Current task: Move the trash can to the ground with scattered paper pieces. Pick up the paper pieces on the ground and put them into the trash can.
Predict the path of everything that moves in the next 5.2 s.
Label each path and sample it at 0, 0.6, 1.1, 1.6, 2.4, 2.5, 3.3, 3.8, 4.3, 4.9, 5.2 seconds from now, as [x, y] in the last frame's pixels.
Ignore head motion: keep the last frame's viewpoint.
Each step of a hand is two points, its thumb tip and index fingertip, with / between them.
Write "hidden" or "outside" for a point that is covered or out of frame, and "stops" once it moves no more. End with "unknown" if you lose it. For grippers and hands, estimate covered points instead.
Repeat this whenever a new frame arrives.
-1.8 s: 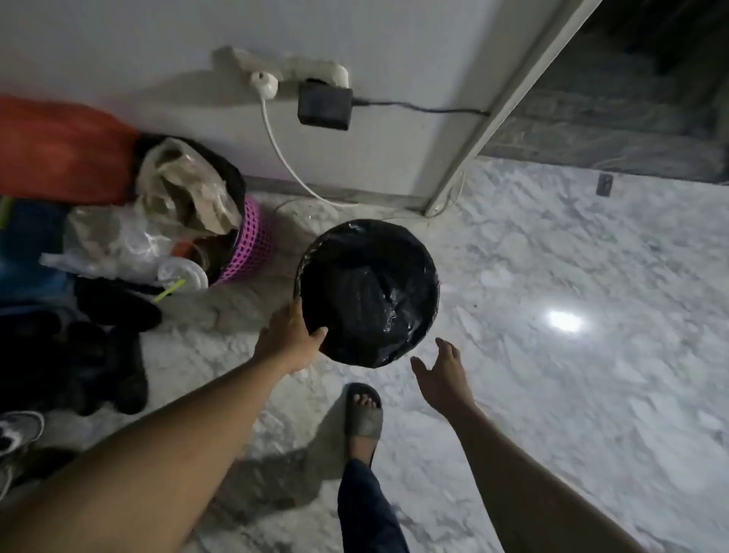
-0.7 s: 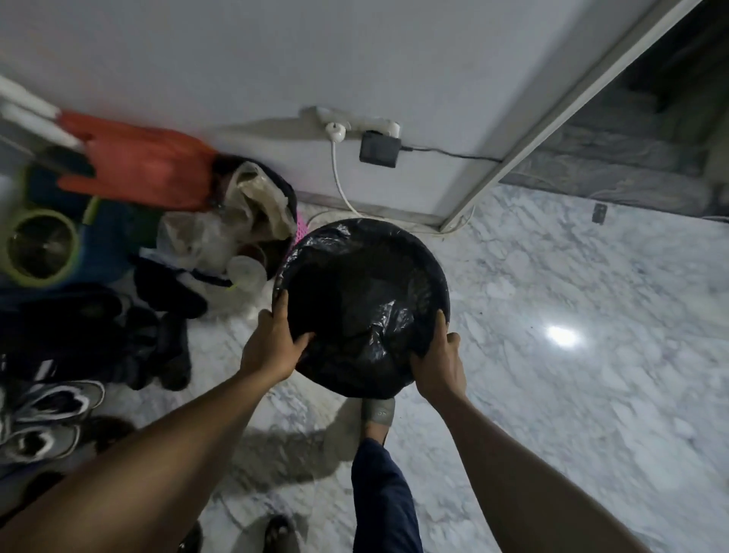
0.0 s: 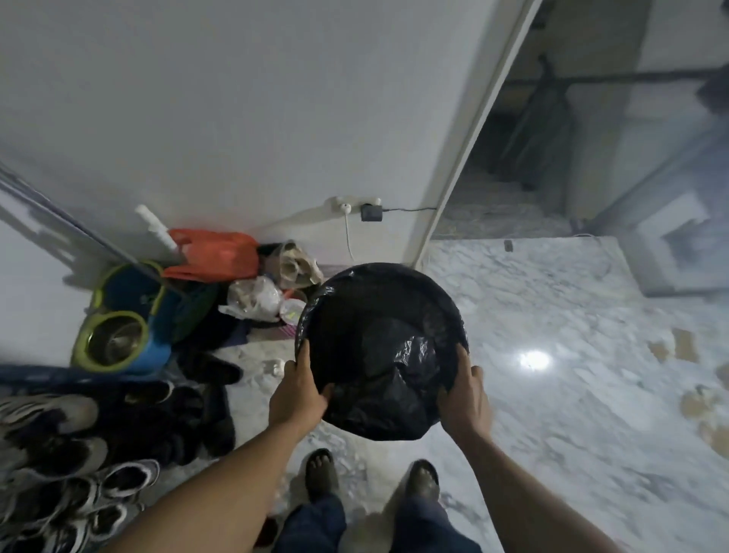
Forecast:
black trash can with bag liner: [382, 350] [638, 516] outside outside outside outside outside outside outside outside outside
left hand: [331, 382]/[305, 338] [562, 494]/[557, 430] outside outside outside outside outside outside outside [719, 418]/outside [724, 408]/outside
right hand: [452, 389]/[456, 344] outside outside outside outside outside outside outside outside outside outside

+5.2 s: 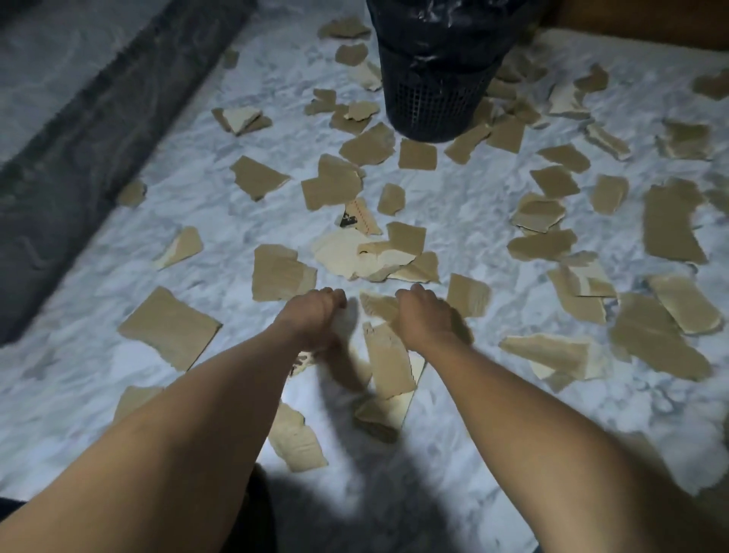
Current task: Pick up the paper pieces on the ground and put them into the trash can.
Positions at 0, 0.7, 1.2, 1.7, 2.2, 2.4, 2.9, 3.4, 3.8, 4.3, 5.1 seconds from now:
bunch of torn brown paper pieces: [303, 363] [311, 358] [310, 351] [331, 335] [397, 278] [390, 275] [392, 273] [390, 281] [371, 239] [392, 301] [385, 304]
bunch of torn brown paper pieces: [387, 348] [379, 339] [383, 309] [384, 387] [404, 388] [399, 360] [384, 362] [371, 357] [452, 293] [471, 299] [430, 341]
left hand: [334, 336]/[341, 302] [337, 321]/[334, 307] [347, 357]/[336, 290] [353, 309]/[337, 309] [386, 287]/[375, 274] [377, 283]/[370, 277] [387, 278]/[365, 238] [380, 284]/[363, 252] [377, 250]/[360, 257] [387, 304]/[378, 278] [386, 310]/[373, 287]
right hand: [405, 315]/[402, 304] [390, 320]/[390, 302] [389, 320]/[399, 287] [393, 400]/[379, 362] [417, 391]/[414, 362] [404, 379]/[413, 348] [404, 356]/[395, 330] [398, 363]/[392, 340] [436, 286]/[454, 280] [454, 304]/[477, 292] [416, 357]/[444, 338]

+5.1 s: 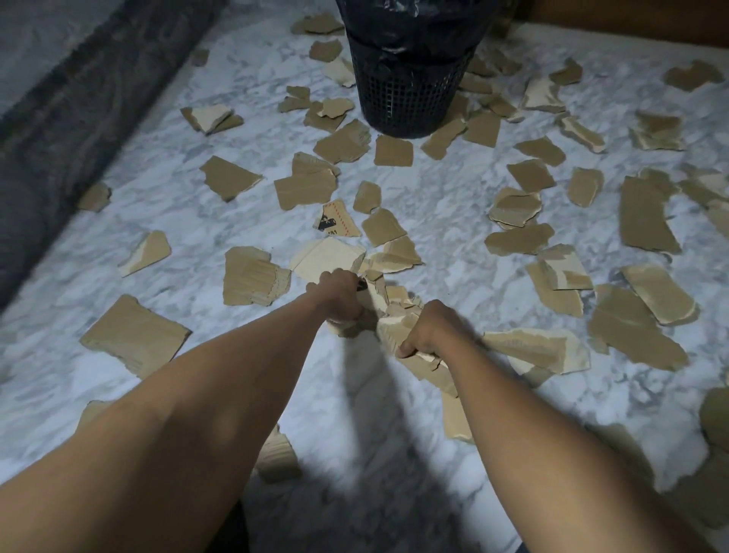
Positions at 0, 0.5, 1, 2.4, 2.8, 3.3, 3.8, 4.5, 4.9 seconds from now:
bunch of torn brown paper pieces: [363, 303] [346, 281] [343, 286] [347, 280] [283, 288] [292, 286] [275, 311] [154, 397] [170, 334]
bunch of torn brown paper pieces: [408, 340] [394, 318] [388, 284] [392, 225] [380, 231] [357, 223] [347, 305] [291, 343] [219, 446]
left hand: [362, 310]/[350, 287] [338, 287]/[320, 266] [346, 292]/[328, 277] [350, 282]/[327, 259] [290, 296]/[256, 286] [288, 303]/[260, 273] [282, 321]/[267, 317] [164, 404]/[144, 401] [174, 335]/[153, 339]
right hand: [392, 357]/[421, 337] [390, 335]/[407, 309] [396, 301]/[401, 276] [367, 217]/[395, 218] [365, 242]/[390, 229] [339, 224]/[358, 209] [321, 302]/[352, 289] [255, 362]/[292, 337] [223, 479]/[233, 428]

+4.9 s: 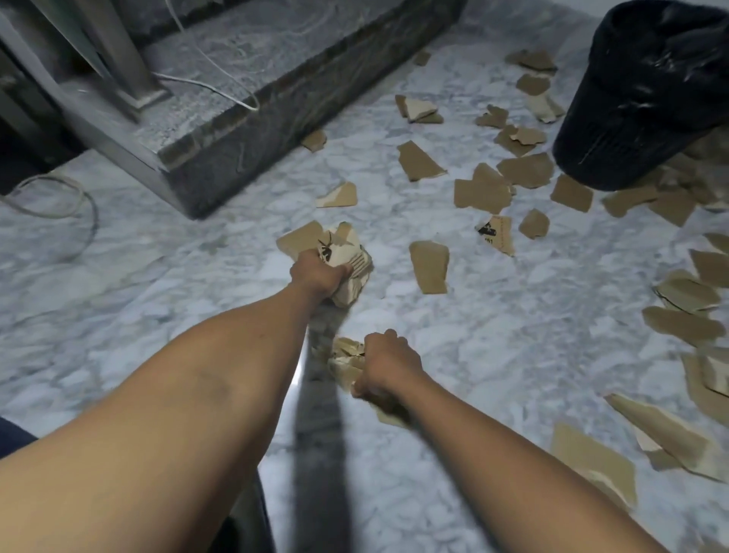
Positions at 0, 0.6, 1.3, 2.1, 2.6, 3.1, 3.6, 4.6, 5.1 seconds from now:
bunch of torn brown paper pieces: [346, 265] [344, 267] [334, 256] [363, 224] [346, 167] [344, 176] [360, 172] [470, 210] [471, 213]
bunch of torn brown paper pieces: [355, 367] [430, 270] [441, 260] [464, 249] [428, 225] [404, 182] [423, 181] [519, 223] [523, 209]
left hand: [352, 266]/[329, 263] [349, 273]/[306, 246] [343, 261]/[298, 234] [366, 229]/[352, 208] [356, 167]/[336, 148] [346, 175]/[329, 148] [360, 175]/[354, 143] [477, 211]/[475, 181] [478, 210]/[472, 183]
right hand: [353, 393]/[368, 359] [411, 264]/[437, 267] [429, 259]/[457, 243] [447, 253]/[484, 238] [426, 233]/[441, 214] [390, 180]/[413, 163] [415, 193]/[441, 161] [524, 211]/[528, 204] [521, 195]/[529, 201]

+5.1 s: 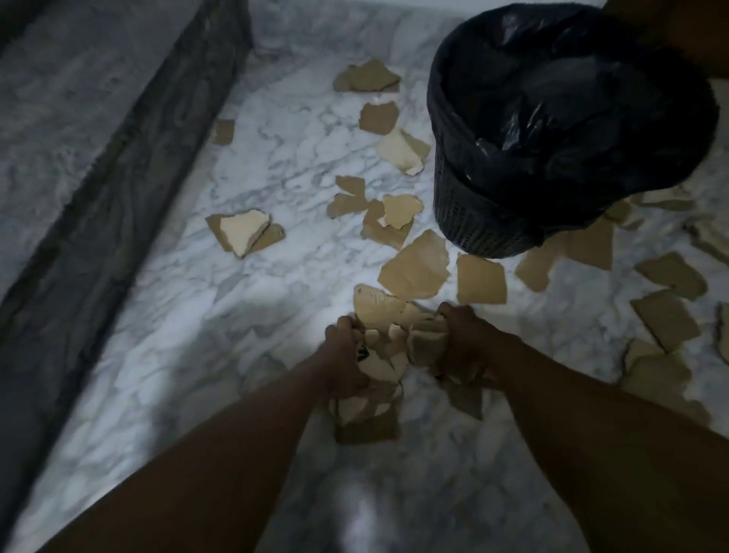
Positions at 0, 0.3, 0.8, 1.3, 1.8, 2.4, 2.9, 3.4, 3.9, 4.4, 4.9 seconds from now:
bunch of torn brown paper pieces: [371, 382] [378, 378] [291, 372] [268, 275] [265, 268] [275, 324] [235, 328] [236, 329] [321, 208] outside [546, 157]
bunch of torn brown paper pieces: [433, 351] [454, 353] [369, 336] [356, 327] [356, 323] [354, 324] [281, 283] [290, 295] [412, 171] outside [559, 172]
left hand: [378, 381]/[357, 321] [378, 389]/[366, 331] [285, 382]/[268, 334] [263, 282]/[256, 209] [265, 271]/[250, 232] [268, 336]/[273, 277] [235, 329]/[227, 277] [236, 336]/[231, 281] [320, 214]/[302, 160] outside [507, 113]/[474, 50]
right hand: [423, 327]/[436, 337] [427, 370]/[465, 337] [333, 353]/[367, 315] [338, 352]/[365, 304] [335, 347]/[369, 299] [333, 343]/[365, 312] [247, 292]/[289, 255] [255, 308]/[287, 283] [383, 199]/[429, 150] outside [654, 90]/[649, 88]

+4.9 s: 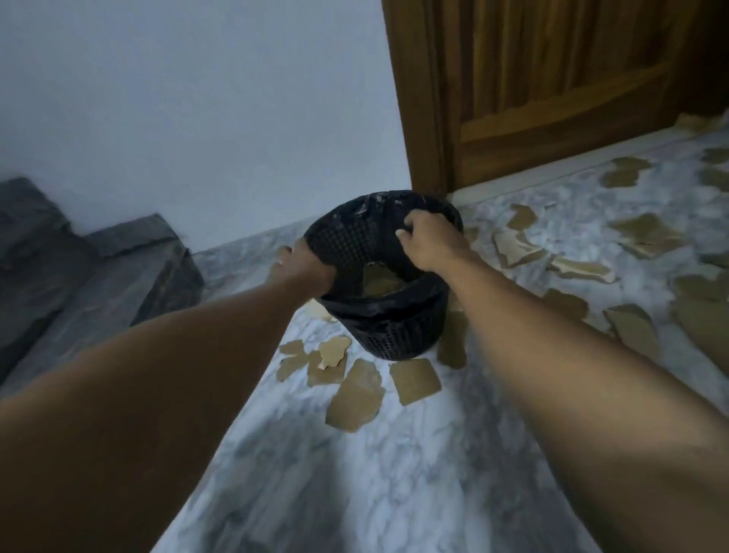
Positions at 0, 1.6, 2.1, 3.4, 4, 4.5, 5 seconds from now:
small bunch of brown paper scraps: [355, 396] [356, 421] [275, 419] [234, 375] [213, 349] [235, 349] [290, 299]
small bunch of brown paper scraps: [415, 380] [348, 355] [319, 363] [311, 338] [307, 335] [305, 340] [335, 320]
left hand: [335, 269]/[305, 245] [350, 442]/[345, 409] [273, 409]/[263, 395] [210, 350]/[204, 374] [220, 329]/[221, 346] [230, 322]/[241, 344] [286, 295]/[279, 299]
right hand: [402, 227]/[407, 224] [327, 351]/[345, 353] [312, 355]/[320, 346] [304, 331]/[314, 319] [300, 331]/[306, 318] [303, 340]/[304, 322] [327, 315]/[343, 300]

